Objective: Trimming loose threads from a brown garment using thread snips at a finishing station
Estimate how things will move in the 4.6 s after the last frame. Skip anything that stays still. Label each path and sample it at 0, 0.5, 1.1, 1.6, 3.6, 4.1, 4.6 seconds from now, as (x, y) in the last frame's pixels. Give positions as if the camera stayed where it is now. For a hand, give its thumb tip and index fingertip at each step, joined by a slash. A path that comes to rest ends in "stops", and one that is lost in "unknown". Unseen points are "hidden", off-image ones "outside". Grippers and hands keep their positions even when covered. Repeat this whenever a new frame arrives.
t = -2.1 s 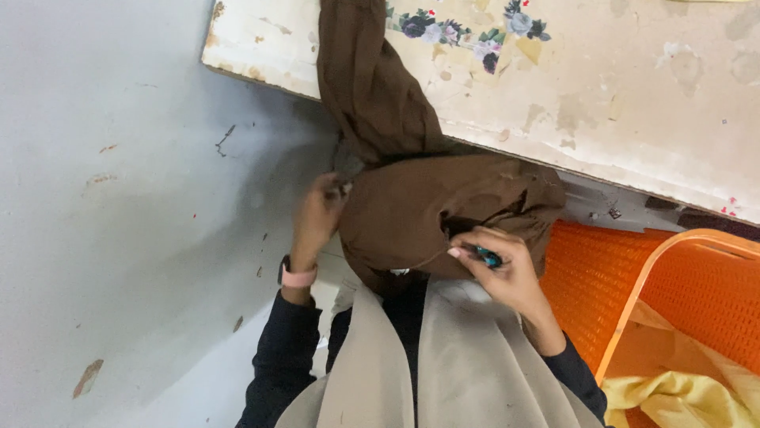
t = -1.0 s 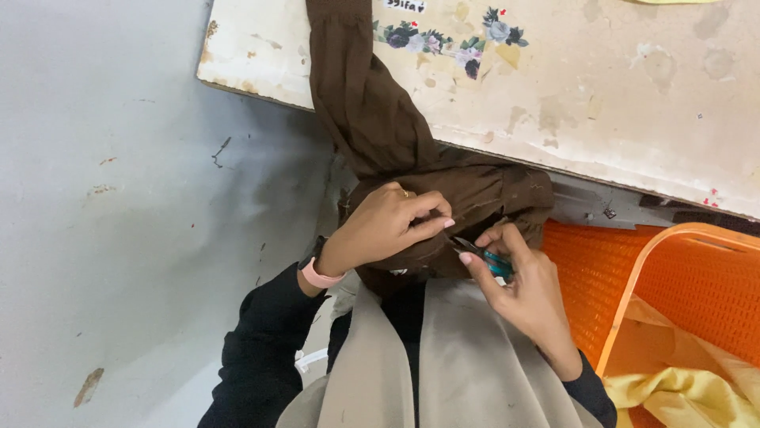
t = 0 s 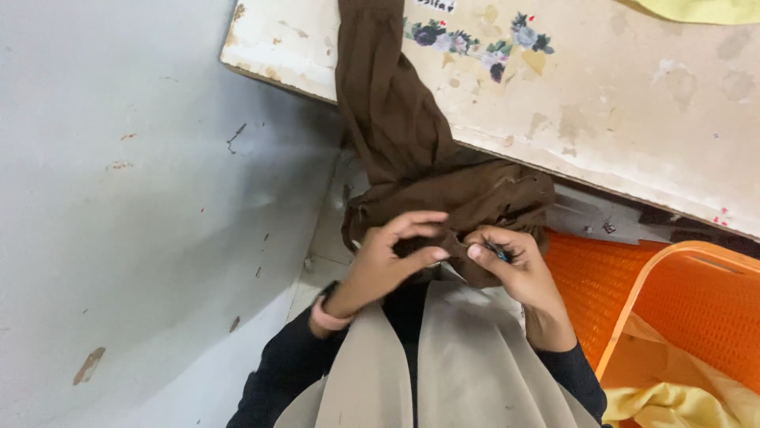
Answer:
brown garment with white flowers: (427, 178) (449, 169) (439, 167) (439, 167) (516, 230) (559, 227) (556, 221)
teal and black thread snips: (496, 251) (545, 275) (547, 244) (536, 241) hidden hidden hidden
left hand: (445, 257)/(445, 212) (510, 241)/(499, 180) (488, 219)/(480, 169) (491, 223)/(481, 166) (471, 229)/(471, 212) (324, 148)/(320, 139) (427, 140)/(426, 137)
right hand: (467, 250)/(464, 255) (526, 237)/(521, 232) (522, 243)/(538, 219) (517, 236)/(522, 228) (708, 217)/(717, 233) unknown

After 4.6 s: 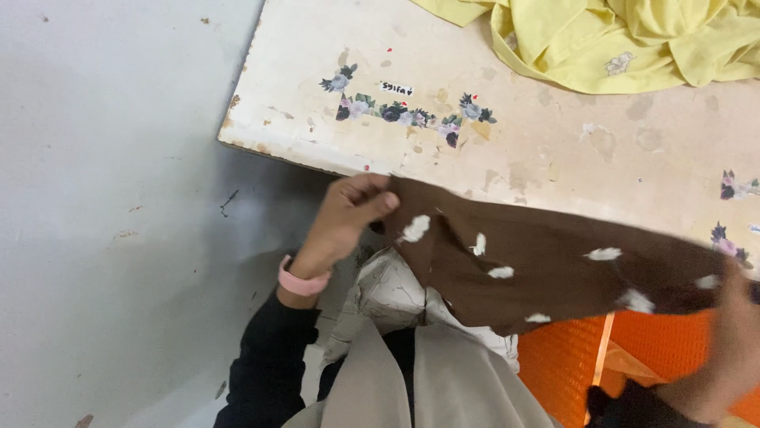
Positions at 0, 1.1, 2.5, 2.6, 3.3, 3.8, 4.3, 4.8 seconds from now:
brown garment with white flowers: (517, 259) (470, 254) (458, 268) (459, 268) (457, 267) (458, 255) (473, 258) (506, 259)
teal and black thread snips: hidden (546, 261) (475, 248) (476, 249) (487, 251) (489, 267) (525, 255) (639, 225)
left hand: (397, 197)/(397, 195) (424, 226)/(428, 231) (445, 250)/(449, 249) (444, 250)/(448, 249) (443, 245)/(440, 233) (444, 245)/(442, 252) (481, 273)/(479, 249) (478, 273)/(472, 265)
right hand: (697, 269)/(747, 264) (539, 241)/(533, 245) (472, 247)/(471, 238) (474, 245)/(471, 238) (481, 247)/(479, 240) (472, 267)/(477, 248) (489, 250)/(493, 243) (605, 209)/(607, 233)

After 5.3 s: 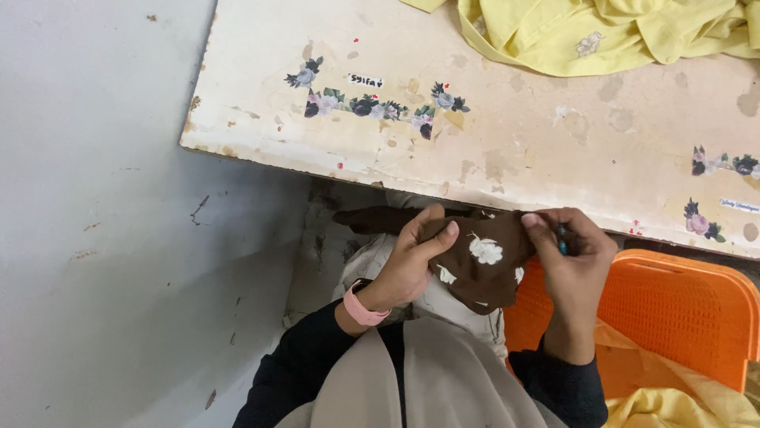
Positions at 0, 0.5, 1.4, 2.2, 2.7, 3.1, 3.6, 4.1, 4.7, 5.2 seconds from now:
brown garment with white flowers: (475, 252) (479, 252) (474, 254) (473, 255) (580, 295) (494, 262) (430, 292) (448, 282) (446, 270) (425, 274)
teal and black thread snips: (562, 243) (536, 240) (521, 235) (568, 237) (569, 259) (569, 275) (570, 292) (545, 299) (519, 290) (505, 295)
left hand: (455, 225)/(430, 242) (448, 229)/(444, 224) (443, 230)/(442, 226) (452, 241)/(449, 232) (533, 301)/(519, 295) (318, 179)/(322, 146) (348, 262)/(340, 230) (482, 317)/(445, 306) (472, 302)/(442, 287) (458, 314)/(435, 297)
right hand: (530, 216)/(535, 222) (559, 229)/(549, 227) (552, 221)/(526, 225) (516, 242)/(553, 199) (641, 226)/(641, 229) (708, 225)/(702, 235) (514, 285)/(515, 274) (505, 282)/(505, 278) (506, 286)/(517, 281) (478, 290)/(489, 277)

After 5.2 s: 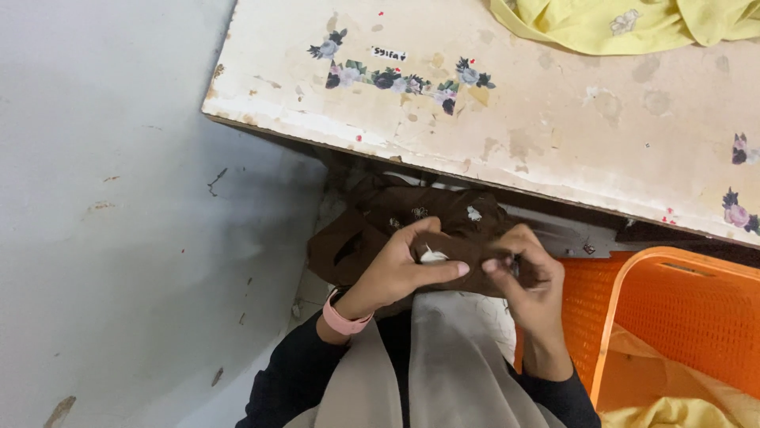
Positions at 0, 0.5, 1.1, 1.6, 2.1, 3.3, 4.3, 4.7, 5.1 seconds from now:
brown garment with white flowers: (430, 238) (433, 231) (430, 243) (432, 251) (420, 239) (475, 259) (465, 256) stops
teal and black thread snips: (513, 264) (515, 255) (503, 257) (488, 268) (488, 275) (684, 296) (544, 277) (548, 280) (560, 280)
left hand: (462, 277)/(439, 260) (469, 261)/(427, 247) (473, 274)/(437, 262) (477, 278)/(439, 268) (481, 289)/(456, 280) (464, 278)/(465, 240) (507, 288)/(477, 276) (500, 288)/(476, 267) (503, 297)/(480, 277)
right hand: (484, 258)/(497, 246) (504, 256)/(521, 243) (500, 256)/(504, 252) (509, 270)/(500, 262) (493, 276)/(496, 270) (659, 280)/(663, 289) (556, 270)/(552, 267) (551, 274)/(548, 274) (524, 279)/(543, 258)

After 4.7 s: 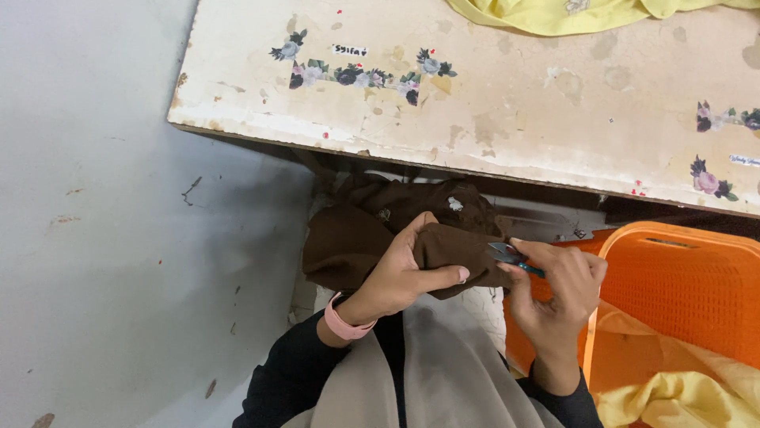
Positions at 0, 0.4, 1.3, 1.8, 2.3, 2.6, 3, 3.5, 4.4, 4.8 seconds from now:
brown garment with white flowers: (425, 240) (425, 241) (421, 242) (419, 244) (410, 223) (415, 242) (416, 244) (430, 234) (413, 212) (416, 239)
teal and black thread snips: (515, 258) (527, 257) (487, 254) (482, 258) (513, 272) (506, 257) (489, 254) (547, 249) (485, 252) (505, 255)
left hand: (467, 270)/(442, 251) (469, 277)/(445, 260) (465, 269)/(426, 261) (462, 270)/(428, 265) (464, 278)/(432, 269) (457, 268)/(425, 260) (460, 267)/(419, 261) (425, 258)/(428, 241) (473, 275)/(478, 223) (461, 266)/(462, 208)
right hand: (518, 252)/(514, 252) (492, 260)/(509, 236) (485, 257)/(496, 246) (489, 257)/(492, 250) (494, 256)/(494, 252) (490, 253)/(504, 240) (504, 254)/(497, 247) (537, 243)/(521, 243) (515, 249)/(497, 245) (508, 253)/(520, 245)

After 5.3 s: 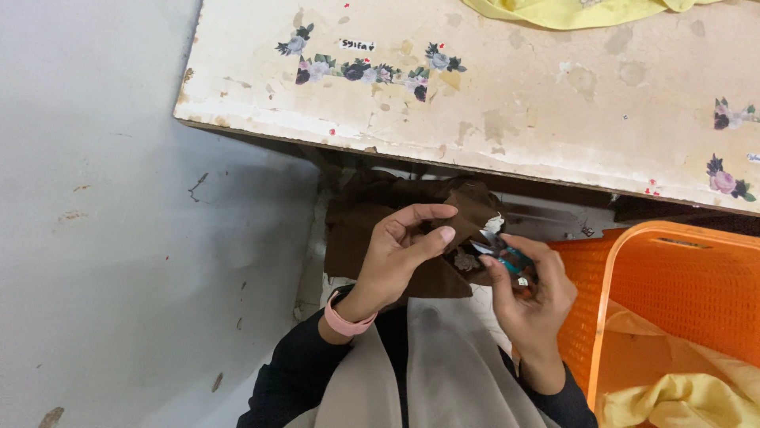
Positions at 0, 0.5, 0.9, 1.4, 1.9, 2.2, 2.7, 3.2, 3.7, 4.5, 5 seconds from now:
brown garment with white flowers: (422, 226) (421, 234) (414, 215) (407, 216) (426, 239) (432, 236) (434, 240) (430, 220) (435, 225) (441, 234) (450, 225)
teal and black thread snips: (503, 256) (490, 257) (485, 253) (482, 255) (520, 235) (542, 221) (539, 238) (523, 242) (494, 253) (569, 238) (629, 220)
left hand: (450, 236)/(451, 211) (454, 242)/(457, 215) (453, 245)/(451, 206) (454, 249)/(450, 214) (467, 261)/(457, 213) (473, 246)/(466, 221) (468, 241)/(447, 237) (457, 236)/(467, 210) (467, 250)/(477, 218) (424, 252)/(442, 227) (406, 225)/(407, 176)
right hand: (484, 253)/(508, 238) (475, 257)/(490, 242) (473, 254)/(482, 244) (467, 249)/(476, 241) (486, 219)/(491, 236) (514, 206)/(511, 223) (500, 215)/(503, 227) (525, 244)/(535, 230) (519, 248)/(507, 243) (543, 234)/(539, 237) (597, 195)/(594, 212)

